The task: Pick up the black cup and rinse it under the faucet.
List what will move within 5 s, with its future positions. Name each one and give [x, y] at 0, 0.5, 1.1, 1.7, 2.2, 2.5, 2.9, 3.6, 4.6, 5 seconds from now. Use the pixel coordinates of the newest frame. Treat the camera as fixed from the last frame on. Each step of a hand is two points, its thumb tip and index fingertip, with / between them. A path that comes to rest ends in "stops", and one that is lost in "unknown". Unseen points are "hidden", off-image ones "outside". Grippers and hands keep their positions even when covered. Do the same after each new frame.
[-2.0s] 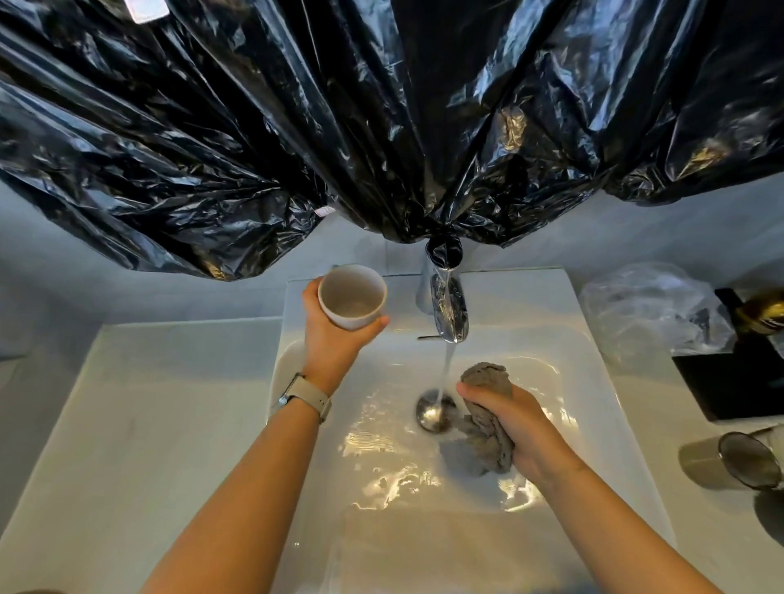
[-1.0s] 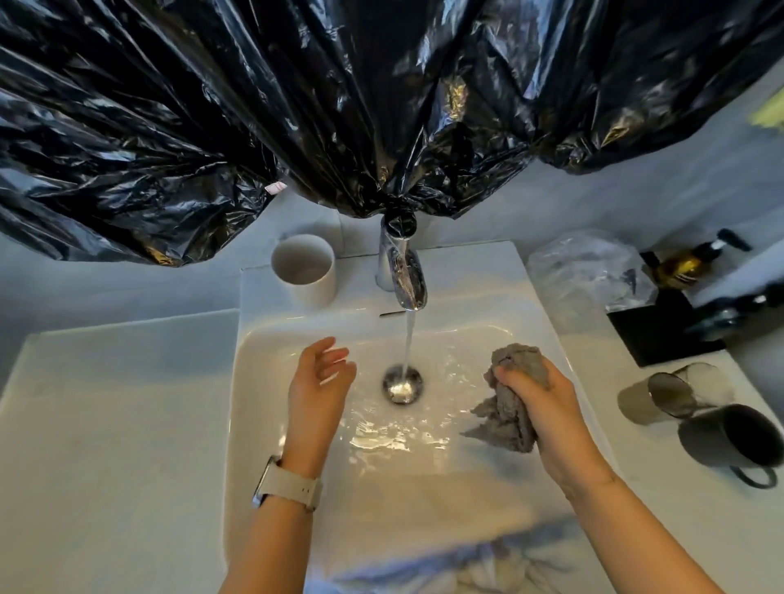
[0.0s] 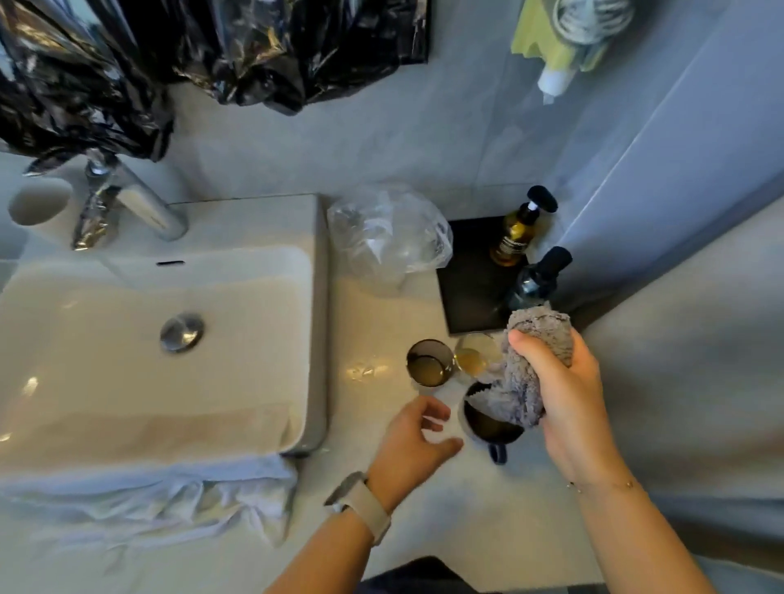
black mug: [490, 419] [490, 412] [419, 409] [171, 309] [112, 310] [88, 296] [99, 300] [162, 291] [190, 313] [166, 323]
gray cloth: [524, 367] [570, 367] [485, 368] [165, 280] [131, 299] [156, 306] [172, 312] [187, 328] [151, 267] [112, 301]
left hand: [460, 438]/[449, 418] [509, 445]/[518, 461] [388, 435]/[388, 466] [104, 324]/[67, 349] [79, 312]/[87, 322] [73, 316]/[73, 327] [46, 293]/[46, 309] [79, 288]/[58, 306] [134, 285]/[161, 301] [127, 276]/[144, 295]
right hand: [510, 330]/[518, 312] [555, 336]/[563, 319] [471, 332]/[477, 314] [150, 232]/[161, 224] [106, 261]/[123, 259] [137, 272]/[145, 270] [150, 279]/[165, 275] [152, 294]/[159, 301] [136, 247]/[155, 240] [88, 306]/[119, 261]

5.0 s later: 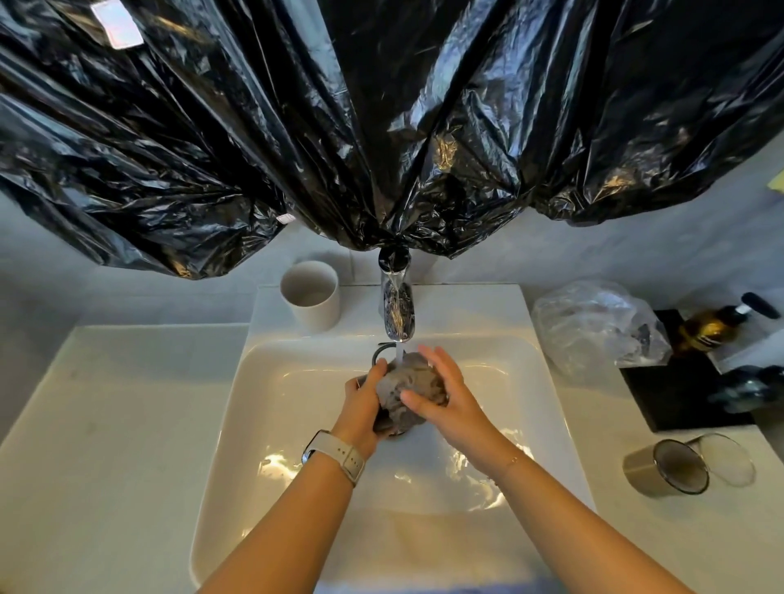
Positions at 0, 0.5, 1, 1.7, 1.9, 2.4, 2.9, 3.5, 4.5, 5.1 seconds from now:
black mug: [385, 404] [377, 395] [379, 394] [372, 400] [377, 396] [376, 392] [371, 391] [368, 391] [386, 425] [402, 405]
gray cloth: [410, 389] [399, 383] [404, 399] [396, 412] [403, 401] [402, 400] [398, 388] [398, 388] [406, 395] [420, 386]
left hand: [385, 359]/[382, 377] [372, 349]/[410, 359] [378, 354]/[381, 372] [369, 369]/[402, 393] [367, 358]/[397, 377] [381, 358]/[413, 380] [370, 352]/[403, 371] [375, 344]/[391, 358] [375, 368]/[396, 394] [393, 377]/[383, 379]
right hand: [395, 395]/[407, 348] [381, 395]/[374, 373] [391, 411]/[380, 391] [381, 439]/[373, 409] [384, 402]/[379, 388] [388, 422]/[381, 396] [380, 387]/[377, 372] [379, 366]/[376, 365] [393, 372]/[386, 376] [398, 358]/[394, 369]

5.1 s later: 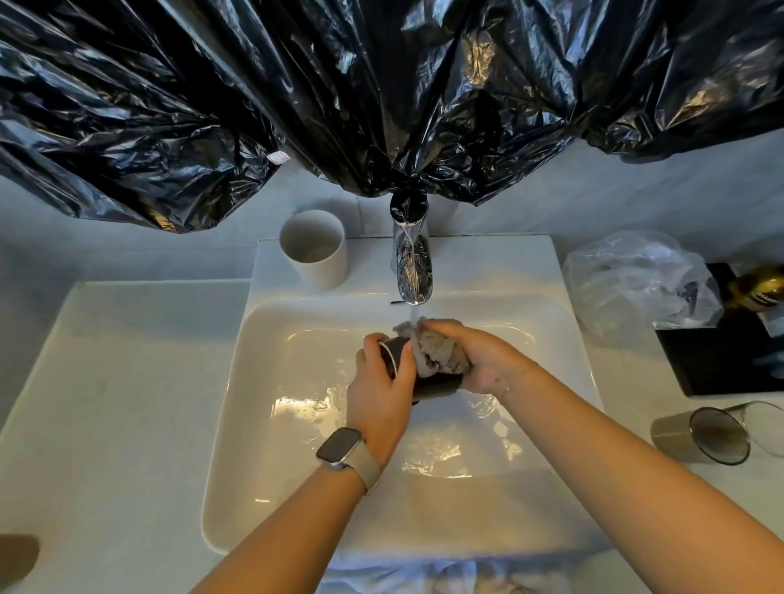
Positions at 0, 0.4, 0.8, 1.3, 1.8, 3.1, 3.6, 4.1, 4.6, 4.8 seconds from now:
black mug: [416, 371] [387, 379] [388, 344] [373, 347] [378, 379] [409, 371] [420, 345] [410, 348] [406, 364] [396, 363]
gray cloth: [436, 350] [416, 378] [432, 353] [422, 359] [410, 375] [442, 357] [463, 353] [484, 367] [455, 348] [436, 354]
left hand: [408, 342]/[396, 342] [385, 325]/[430, 350] [401, 328]/[387, 326] [376, 323]/[387, 336] [375, 329]/[418, 348] [411, 304]/[407, 323] [383, 327]/[421, 359] [376, 337]/[398, 335] [382, 347]/[395, 344] [378, 344]/[391, 344]
right hand: [413, 321]/[407, 331] [397, 397]/[395, 367] [407, 323]/[391, 329] [394, 340]/[391, 337] [395, 372]/[397, 358] [437, 323]/[422, 324] [448, 336]/[429, 328] [484, 339]/[483, 338] [444, 332]/[445, 327] [417, 331]/[419, 332]

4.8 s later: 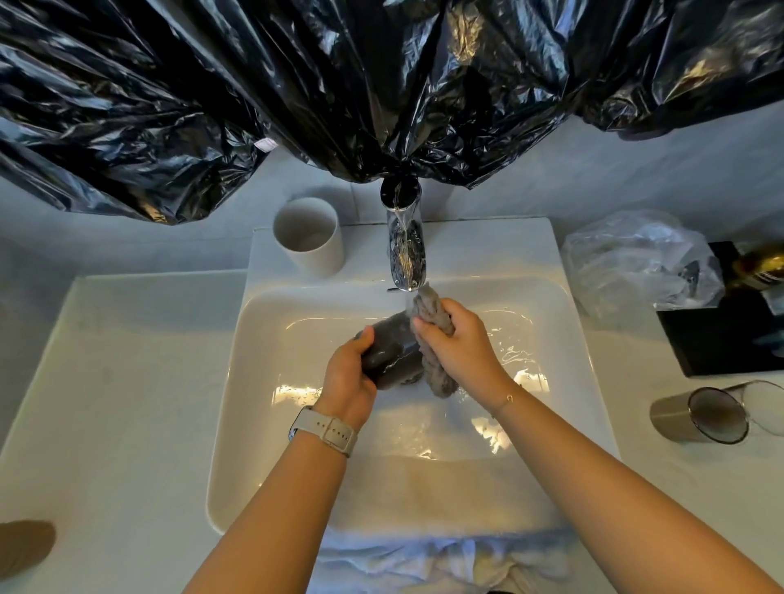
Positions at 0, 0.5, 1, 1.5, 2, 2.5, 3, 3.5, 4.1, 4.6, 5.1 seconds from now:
black mug: [393, 350] [393, 348] [394, 365] [396, 362] [417, 350] [387, 347] [376, 340] [388, 334] stops
gray cloth: [432, 340] [439, 343] [459, 297] [421, 333] [445, 337] [414, 334] [409, 348] [423, 346] [409, 363] [416, 369] [415, 368]
left hand: [375, 332]/[388, 331] [374, 326]/[378, 330] [372, 344]/[376, 350] [377, 335]/[388, 338] [403, 331]/[404, 322] [375, 322]/[387, 319] [358, 318]/[374, 321] [367, 318]/[385, 316] [375, 315]/[383, 313] [388, 331]/[381, 326] [380, 320]/[385, 316]
right hand: [413, 317]/[415, 319] [424, 311]/[422, 309] [458, 274]/[452, 261] [418, 340]/[411, 347] [417, 314]/[401, 326] [400, 334]/[407, 321] [393, 356]/[399, 340] [400, 343]/[419, 315] [395, 318]/[387, 330] [400, 316]/[374, 356] [402, 304]/[376, 333]

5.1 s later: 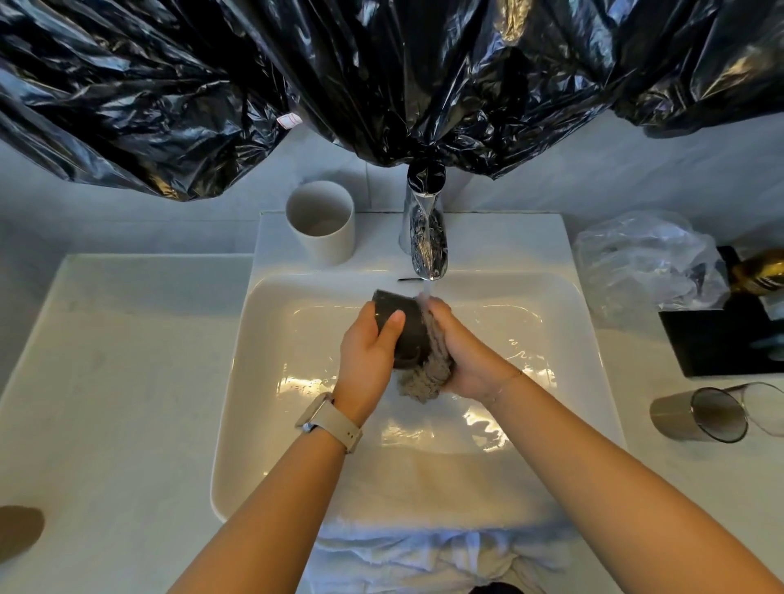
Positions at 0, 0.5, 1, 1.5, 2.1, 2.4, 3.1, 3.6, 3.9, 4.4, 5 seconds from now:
black mug: [404, 328] [410, 331] [395, 342] [384, 314] [388, 306] [389, 304] [414, 320] [422, 332] [416, 313] [414, 313] [408, 324]
gray cloth: [429, 359] [436, 365] [455, 388] [429, 372] [428, 352] [419, 353] [466, 344] [487, 351] [476, 340] [461, 349] [499, 332]
left hand: [395, 309]/[400, 305] [392, 310]/[399, 311] [385, 341]/[384, 329] [389, 326]/[380, 304] [402, 321]/[391, 302] [387, 314]/[389, 305] [362, 334]/[366, 318] [437, 372]/[419, 295] [430, 354]/[410, 282] [410, 323]/[404, 305] [381, 300]/[403, 307]
right hand: [418, 294]/[389, 323] [426, 335]/[412, 334] [443, 338]/[437, 362] [435, 355]/[409, 345] [420, 312]/[407, 324] [405, 346]/[401, 329] [453, 314]/[447, 321] [465, 327]/[448, 349] [459, 285]/[451, 334] [456, 312]/[444, 332] [490, 291]/[485, 329]

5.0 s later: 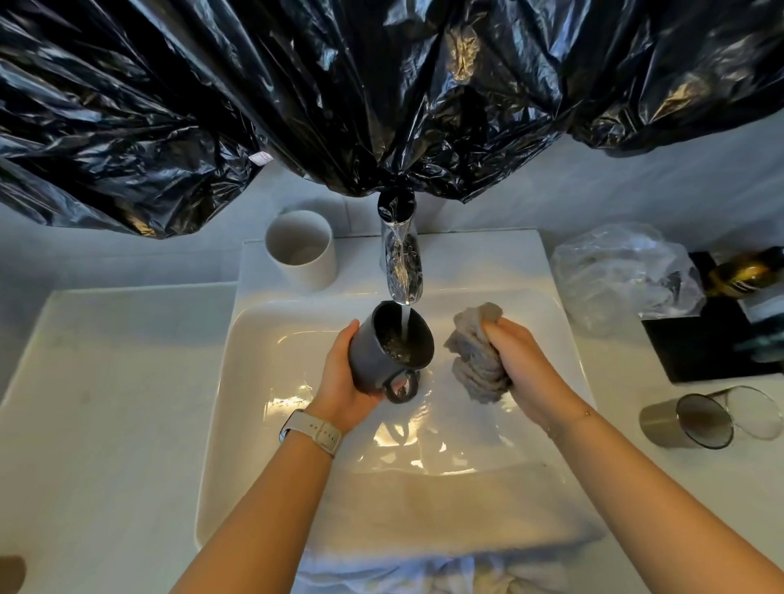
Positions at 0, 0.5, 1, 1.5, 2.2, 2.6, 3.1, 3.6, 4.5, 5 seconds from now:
black mug: [391, 347] [388, 355] [389, 346] [387, 377] [386, 379] [393, 368] [392, 362] [387, 354] [365, 334] [375, 351]
gray cloth: [478, 353] [435, 372] [429, 371] [398, 335] [394, 339] [419, 340] [436, 382] [456, 355] [398, 353] [400, 368]
left hand: [362, 325]/[386, 330] [377, 319]/[398, 331] [370, 316]/[387, 326] [384, 343]/[399, 360] [386, 346]/[394, 369] [385, 329]/[400, 348] [378, 329]/[393, 342] [366, 329]/[386, 339] [339, 316]/[345, 326] [360, 326]/[382, 343]
right hand: [466, 313]/[464, 350] [402, 359]/[405, 349] [396, 351]/[400, 363] [395, 348]/[407, 345] [404, 350]/[402, 353] [415, 339]/[417, 349] [410, 374]/[407, 369] [446, 335]/[433, 328] [377, 315]/[387, 341] [371, 369]/[382, 362]

